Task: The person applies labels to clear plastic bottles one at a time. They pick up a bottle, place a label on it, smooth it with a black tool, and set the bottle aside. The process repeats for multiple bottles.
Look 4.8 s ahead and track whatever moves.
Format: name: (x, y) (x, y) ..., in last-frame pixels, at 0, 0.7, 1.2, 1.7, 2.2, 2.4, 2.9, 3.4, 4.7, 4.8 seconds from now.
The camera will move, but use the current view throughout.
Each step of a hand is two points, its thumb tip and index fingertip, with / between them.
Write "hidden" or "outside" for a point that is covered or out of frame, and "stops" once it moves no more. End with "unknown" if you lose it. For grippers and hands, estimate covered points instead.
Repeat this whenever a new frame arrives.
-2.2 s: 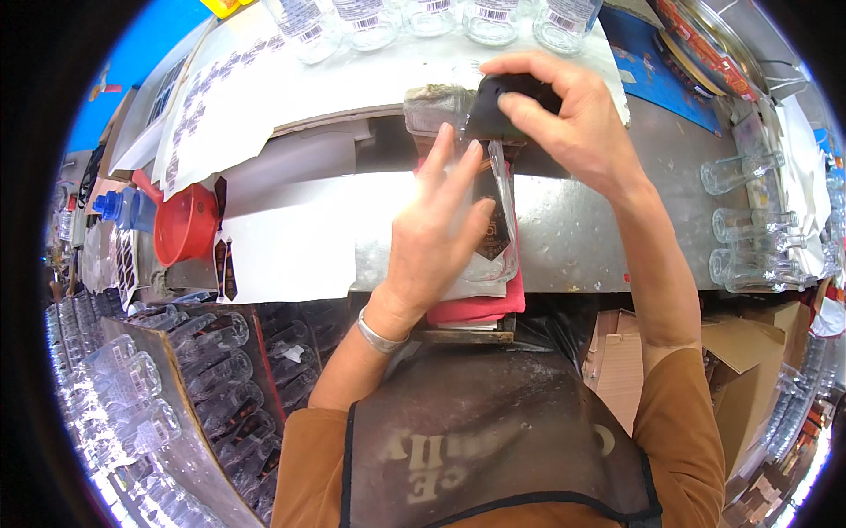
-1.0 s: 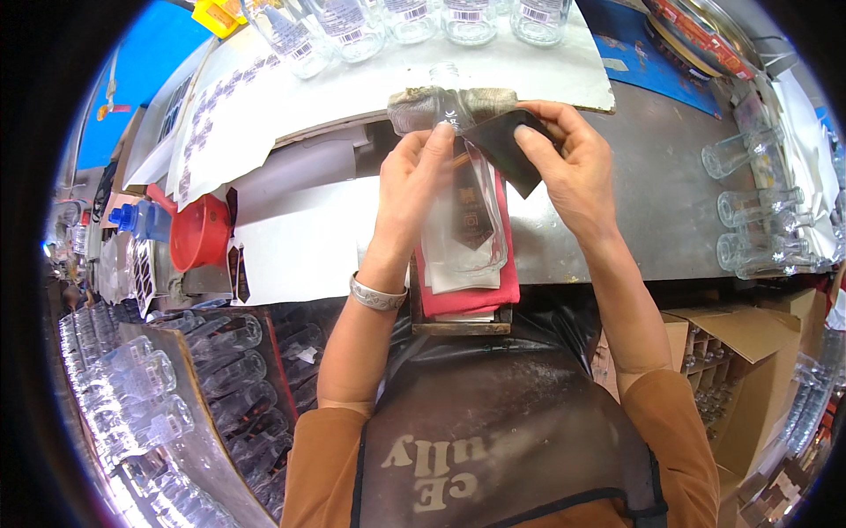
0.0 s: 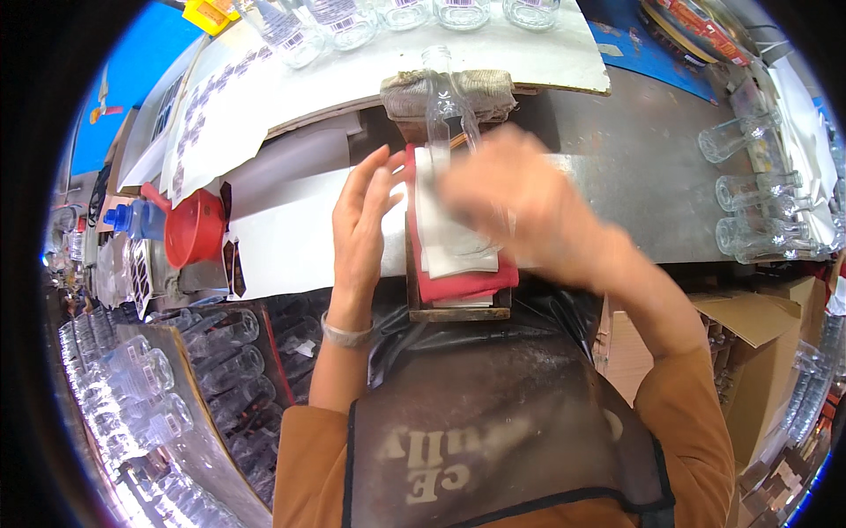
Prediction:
black smoothing tool: (443, 198) (530, 188) (507, 196) (482, 206) (553, 222) (568, 299) (555, 291) (534, 270) (520, 269) (524, 265)
clear bottle: (453, 152) (463, 170) (462, 164) (457, 166) (464, 163) (462, 162) (463, 164) (460, 156) stops
left hand: (383, 162)/(390, 145) (440, 133)/(443, 129) (368, 166)/(378, 147) (461, 272)/(423, 178) (483, 251)/(402, 165) (484, 250)/(425, 164) (480, 254)/(429, 169) (430, 129)/(440, 122) (426, 129)/(429, 120) (420, 131)/(424, 120)
right hand: (476, 182)/(456, 167) (536, 190)/(523, 161) (460, 242)/(446, 233) (504, 216)/(488, 193) (534, 178)/(510, 194) (513, 189)/(487, 198) (509, 207)/(500, 183) (488, 186)/(486, 173) (466, 193)/(478, 168) (469, 188)/(480, 167)

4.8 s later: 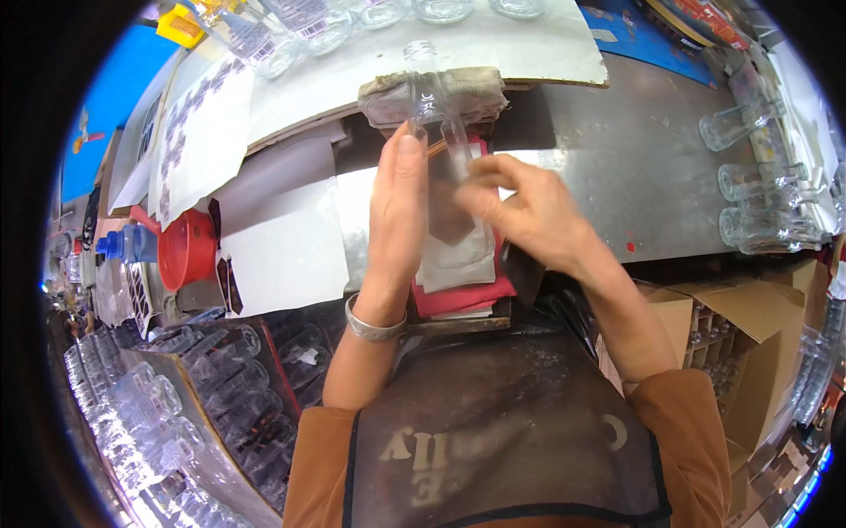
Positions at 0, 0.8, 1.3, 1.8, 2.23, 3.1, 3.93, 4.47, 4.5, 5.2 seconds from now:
black smoothing tool: (524, 275) (524, 195) (515, 199) (519, 189) (543, 180) hidden (555, 293) hidden hidden hidden
clear bottle: (444, 161) (449, 167) (447, 169) (449, 170) (451, 174) (451, 176) (466, 175) (459, 164) (460, 165) (470, 161)
left hand: (405, 140)/(411, 124) (428, 166)/(422, 141) (419, 113)/(428, 125) (410, 113)/(430, 124) (423, 116)/(435, 120) (376, 179)/(376, 149) (493, 268)/(422, 176) (206, 193)/(170, 199) (185, 194)/(157, 205) (169, 225)/(172, 229)
right hand: (462, 198)/(472, 171) (449, 106)/(467, 136) (443, 112)/(461, 141) (440, 96)/(457, 139) (558, 135)/(534, 142) (485, 171)/(467, 151) (523, 183)/(493, 211) (536, 219)/(536, 190) (539, 217)/(538, 189) (536, 206)/(540, 186)

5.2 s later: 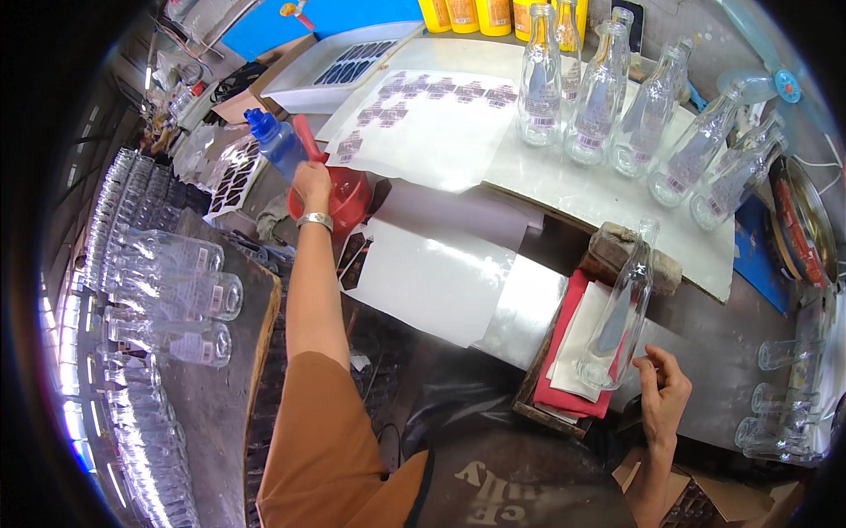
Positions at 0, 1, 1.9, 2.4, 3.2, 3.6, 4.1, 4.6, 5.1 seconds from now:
clear barcode label: (349, 145) (344, 149) (601, 254) (608, 317) (600, 318) stops
left hand: (317, 162)/(314, 167) (343, 158)/(340, 154) (592, 289)/(603, 280) (611, 352)/(632, 331) (598, 330)/(618, 297) (601, 343)/(621, 302) (596, 336)/(619, 299) (601, 343)/(624, 306) (596, 332)/(618, 296)
right hand: (641, 363)/(649, 350) (628, 378)/(636, 358) (591, 384)/(628, 345) (590, 383)/(630, 343) (636, 328)/(624, 312) (623, 334)/(621, 316) stops

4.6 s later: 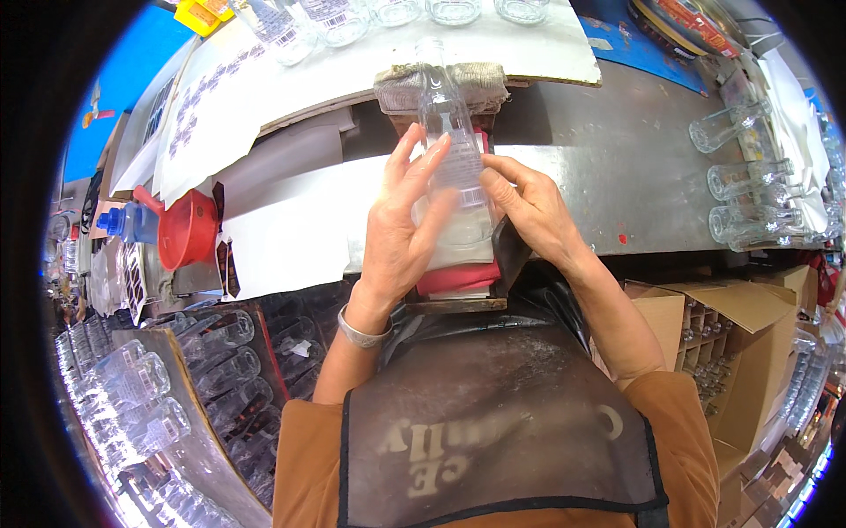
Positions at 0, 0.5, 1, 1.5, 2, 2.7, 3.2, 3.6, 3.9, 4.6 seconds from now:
black smoothing tool: (510, 251) (510, 252) (506, 257) (506, 257) (527, 178) (479, 176) (433, 177) (459, 260) (478, 264) (452, 160)
clear bottle: (449, 153) (445, 150) (446, 151) (446, 151) (450, 153) (458, 155) (451, 141) (445, 158) (443, 156) (578, 0)
left hand: (450, 195)/(449, 141) (438, 187)/(436, 136) (448, 193)/(444, 140) (448, 195)/(444, 143) (450, 197)/(445, 143) (470, 255)/(394, 161) (468, 248)/(386, 164) (447, 252)/(395, 172) (444, 254)/(396, 175) (375, 164)/(380, 134)
right hand: (481, 176)/(478, 159) (474, 178)/(473, 157) (470, 191)/(472, 161) (470, 193)/(473, 160) (540, 152)/(522, 147) (459, 292)/(444, 278) (463, 189)/(449, 177) (478, 266)/(462, 247) (503, 266)/(491, 247) (473, 156)/(467, 138)

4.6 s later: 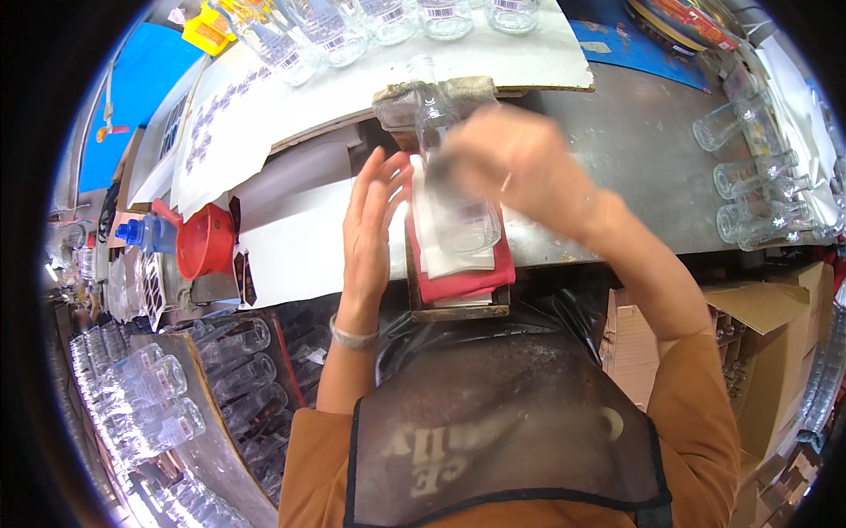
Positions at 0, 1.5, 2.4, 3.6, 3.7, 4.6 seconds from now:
black smoothing tool: (444, 174) hidden (519, 164) hidden hidden hidden
clear bottle: (726, 123) (726, 123) (451, 153) (465, 168) stops
black tie-shaped label: (235, 213) hidden hidden (250, 242) (259, 253) (291, 283)
left hand: (374, 181)/(381, 152) (475, 216)/(458, 158) (466, 206)/(428, 149) (331, 243)/(289, 233) (325, 265)/(283, 256) (313, 304)/(312, 295)
right hand: (464, 170)/(457, 153) outside (458, 77)/(476, 55) (534, 217)/(528, 200) (545, 215)/(540, 199) (552, 213)/(547, 198)

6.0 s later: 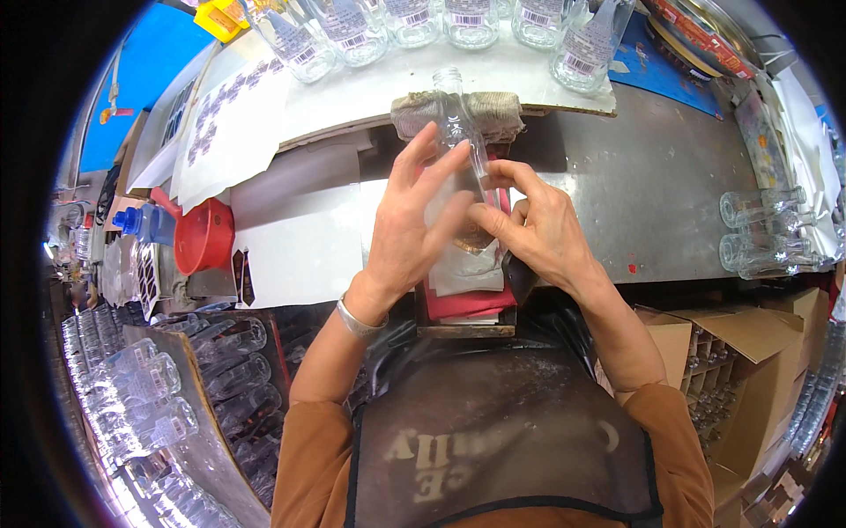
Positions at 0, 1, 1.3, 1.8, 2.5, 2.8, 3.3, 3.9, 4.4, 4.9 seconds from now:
black smoothing tool: (521, 280) (527, 298) (527, 298) (528, 303) (562, 176) (485, 101) (476, 82) (461, 127) (477, 105) (480, 211)
clear bottle: (465, 169) (461, 176) (461, 175) (464, 182) (472, 184) (472, 184) (473, 186) (473, 185) (472, 184) (465, 183)
left hand: (463, 198)/(465, 148) (459, 226)/(436, 175) (461, 226)/(435, 175) (457, 200)/(452, 142) (466, 198)/(452, 140) (471, 200)/(422, 127) (471, 197)/(420, 126) (472, 196)/(416, 126) (476, 286)/(415, 183) (469, 275)/(428, 186)
right hand: (474, 212)/(491, 170) (486, 225)/(494, 189) (487, 228)/(494, 190) (487, 229)/(495, 191) (572, 145)/(555, 142) (488, 100)/(476, 74) (480, 83)/(468, 55) (464, 108)/(449, 85) (479, 140)/(470, 118) (516, 216)/(503, 198)

